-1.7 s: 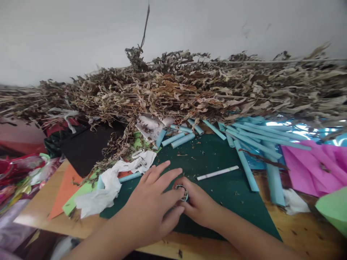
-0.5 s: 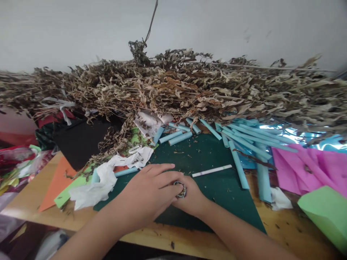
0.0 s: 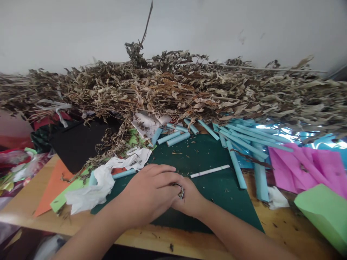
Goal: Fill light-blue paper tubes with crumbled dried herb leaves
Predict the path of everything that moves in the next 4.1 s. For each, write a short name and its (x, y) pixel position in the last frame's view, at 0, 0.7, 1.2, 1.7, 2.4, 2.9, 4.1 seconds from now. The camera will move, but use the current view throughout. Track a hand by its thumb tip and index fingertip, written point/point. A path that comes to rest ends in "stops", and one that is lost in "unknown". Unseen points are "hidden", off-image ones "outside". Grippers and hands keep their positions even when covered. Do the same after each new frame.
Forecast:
light-blue paper tube filled with herbs: (181, 191) hidden hidden hidden (175, 191) (172, 187) (176, 189)
white pen: (210, 171) (210, 171) (210, 171) (210, 171) (202, 173) (210, 159) hidden
left hand: (175, 194)/(180, 194) (220, 217)/(216, 165) (227, 221)/(212, 183) (215, 190)/(212, 172) (193, 212)/(180, 194) (187, 200)/(177, 193) (184, 200)/(181, 195)

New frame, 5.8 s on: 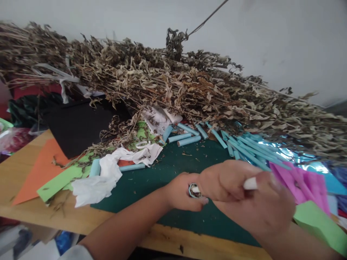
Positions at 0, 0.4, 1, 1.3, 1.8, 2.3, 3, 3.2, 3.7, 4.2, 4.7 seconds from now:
white pen: (239, 186) (214, 183) (226, 197) (193, 206) (219, 217) (182, 186) (190, 188) (191, 189) (190, 195) (190, 201) (195, 198)
left hand: (205, 204)/(203, 195) (208, 203)/(200, 195) (209, 203)/(199, 195) (206, 205)/(199, 194) (208, 204)/(198, 193) (207, 202)/(202, 192) (189, 184)/(177, 198) (188, 185)/(173, 199) (188, 196)/(175, 204) (189, 206)/(177, 211) (189, 198)/(177, 212)

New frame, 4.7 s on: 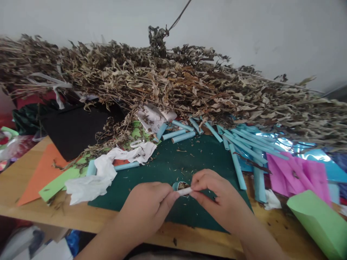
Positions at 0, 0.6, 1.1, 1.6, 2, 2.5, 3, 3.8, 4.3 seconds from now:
white pen: (182, 192) (179, 197) (179, 184) (179, 178) (179, 179) (180, 179) (181, 183) (179, 185) (178, 178)
left hand: (176, 193)/(166, 207) (175, 201)/(167, 209) (172, 182)/(163, 198) (170, 175)/(167, 182) (173, 182)/(171, 182) (172, 172)/(165, 190) (172, 179)/(166, 192) (171, 187)/(168, 192) (171, 168)/(160, 190)
right hand: (193, 190)/(195, 194) (194, 198)/(190, 199) (188, 181)/(185, 185) (186, 173)/(194, 181) (184, 171)/(197, 183) (187, 164)/(190, 173) (187, 175)/(190, 183) (187, 180)/(190, 187) (182, 168)/(191, 181)

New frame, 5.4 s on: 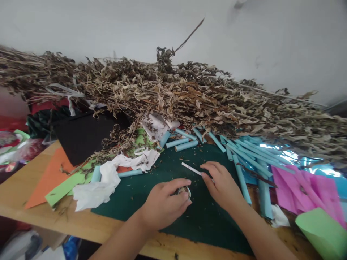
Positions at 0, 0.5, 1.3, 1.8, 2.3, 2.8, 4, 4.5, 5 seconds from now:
light-blue paper tube filled with herbs: (184, 192) (188, 192) (184, 202) (182, 206) (179, 205) (176, 207) hidden hidden outside
left hand: (188, 200)/(186, 200) (190, 198)/(184, 202) (182, 209)/(185, 197) (179, 211)/(179, 202) (171, 204)/(174, 203) (169, 209)/(169, 208) unknown
right hand: (204, 174)/(200, 168) (191, 213)/(177, 174) (189, 215)/(175, 201) (185, 218)/(178, 205) (177, 217)/(177, 202) (174, 220)/(174, 204) unknown

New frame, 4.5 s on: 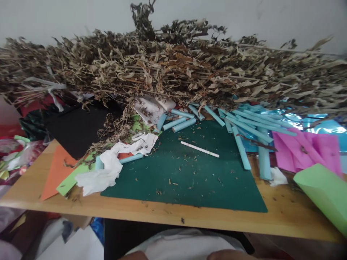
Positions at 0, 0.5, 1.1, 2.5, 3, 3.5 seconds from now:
light-blue paper tube filled with herbs: hidden (169, 248) (170, 161) (176, 168) (179, 167) (178, 165)
white pen: (200, 149) (200, 149) (188, 143) (182, 145) (192, 150) (200, 154)

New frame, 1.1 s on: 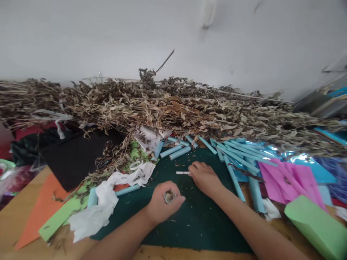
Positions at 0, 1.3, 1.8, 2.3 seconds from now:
light-blue paper tube filled with herbs: (169, 196) (175, 203) (178, 202) (178, 200)
white pen: (185, 173) (180, 191) (188, 194) (195, 196)
left hand: (186, 196)/(176, 199) (188, 210)/(189, 207) (189, 209)/(185, 206) (188, 210)/(182, 205)
right hand: (192, 170)/(191, 171) (185, 183)/(186, 205) unknown

